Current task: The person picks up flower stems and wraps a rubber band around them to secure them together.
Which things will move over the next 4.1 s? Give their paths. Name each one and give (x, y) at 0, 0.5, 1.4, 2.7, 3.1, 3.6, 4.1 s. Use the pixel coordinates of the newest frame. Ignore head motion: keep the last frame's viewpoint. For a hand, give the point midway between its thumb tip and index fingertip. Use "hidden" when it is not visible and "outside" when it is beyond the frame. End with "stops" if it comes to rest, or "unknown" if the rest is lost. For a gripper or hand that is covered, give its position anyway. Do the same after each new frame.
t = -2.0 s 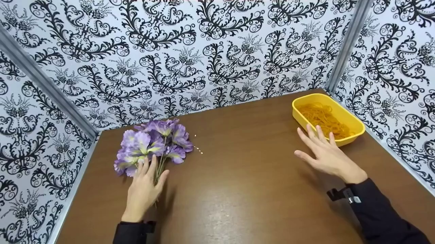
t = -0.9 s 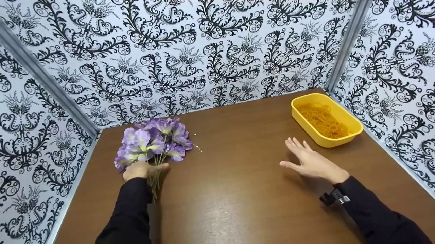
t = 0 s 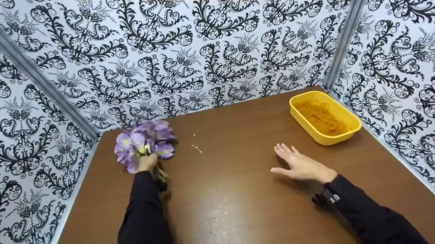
bunch of purple artificial flowers: (145, 148) (144, 142) (170, 146) (182, 144) (178, 144) (173, 150) (169, 152)
left hand: (155, 161) (160, 150) (195, 147) (211, 156) (210, 155) (199, 145) (192, 147)
right hand: (275, 161) (270, 163) (232, 172) (235, 178) (231, 172) stops

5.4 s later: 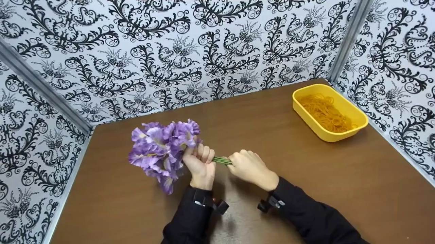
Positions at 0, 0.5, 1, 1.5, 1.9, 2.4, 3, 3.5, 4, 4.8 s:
bunch of purple artificial flowers: (171, 153) (150, 154) (154, 153) (157, 152) (158, 152) (156, 152) (156, 152) (156, 152) (157, 152) (160, 150)
left hand: (195, 145) (174, 149) (178, 148) (180, 147) (180, 147) (179, 147) (179, 147) (178, 147) (179, 146) (182, 146)
right hand: (232, 165) (266, 143) (335, 119) (337, 123) (332, 125) (328, 120) (333, 105) (331, 108) (328, 104) (269, 142)

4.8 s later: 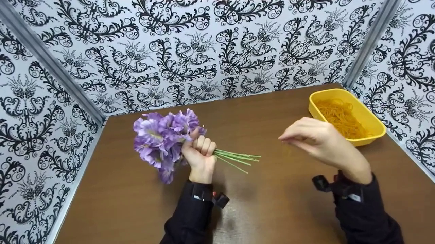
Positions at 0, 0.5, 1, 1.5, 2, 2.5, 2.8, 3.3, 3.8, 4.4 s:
bunch of purple artificial flowers: (174, 143) (177, 143) (179, 142) (181, 141) (184, 141) (185, 140) (186, 141) (189, 141) (184, 141) (161, 146)
yellow rubber band: (287, 148) (267, 160) (258, 160) (255, 160) (251, 156) (247, 154) (247, 153) (250, 157) (242, 160) (224, 163)
left hand: (196, 141) (198, 142) (201, 142) (204, 143) (207, 143) (208, 143) (210, 144) (213, 146) (208, 146) (184, 143)
right hand: (285, 142) (267, 156) (257, 155) (252, 156) (251, 152) (249, 151) (248, 148) (245, 145) (237, 155) (219, 175)

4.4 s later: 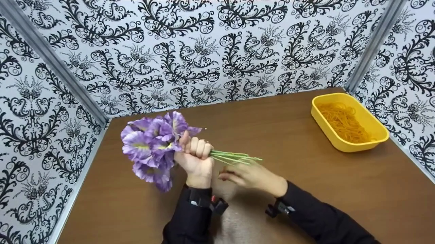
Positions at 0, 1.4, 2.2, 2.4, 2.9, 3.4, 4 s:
bunch of purple artificial flowers: (164, 148) (187, 136) (168, 145) (158, 146) (156, 146) (171, 141) (172, 140)
yellow rubber band: (226, 166) (247, 160) (229, 164) (227, 163) (225, 161) (237, 160) (238, 160)
left hand: (188, 146) (211, 146) (192, 145) (185, 144) (185, 144) (198, 145) (198, 144)
right hand: (222, 178) (252, 142) (222, 181) (219, 183) (227, 179) (243, 154) (247, 154)

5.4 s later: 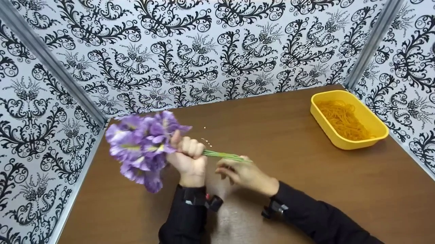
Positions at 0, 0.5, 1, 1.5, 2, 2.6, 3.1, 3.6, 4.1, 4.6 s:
bunch of purple artificial flowers: (153, 148) (145, 148) (161, 141) (158, 146) (144, 150) (145, 150) (146, 146) (150, 145) (152, 144) (156, 141)
yellow rubber band: (222, 157) (219, 156) (231, 160) (229, 163) (219, 159) (216, 160) (225, 160) (226, 160) (227, 161) (228, 165)
left hand: (179, 145) (177, 145) (193, 146) (182, 147) (167, 147) (167, 146) (180, 146) stops
right hand: (219, 173) (223, 172) (237, 154) (227, 166) (217, 178) (219, 181) (243, 168) (249, 167) stops

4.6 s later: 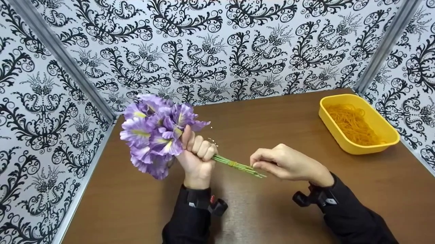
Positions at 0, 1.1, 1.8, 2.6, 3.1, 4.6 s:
bunch of purple artificial flowers: (165, 138) (184, 138) (208, 131) (251, 114) (251, 123) (253, 142)
yellow rubber band: (235, 165) (246, 170) hidden hidden hidden (259, 186)
left hand: (188, 141) (205, 141) (228, 140) (264, 154) (256, 162) (255, 170)
right hand: (255, 169) (244, 166) (252, 189) (261, 181) (255, 183) (263, 189)

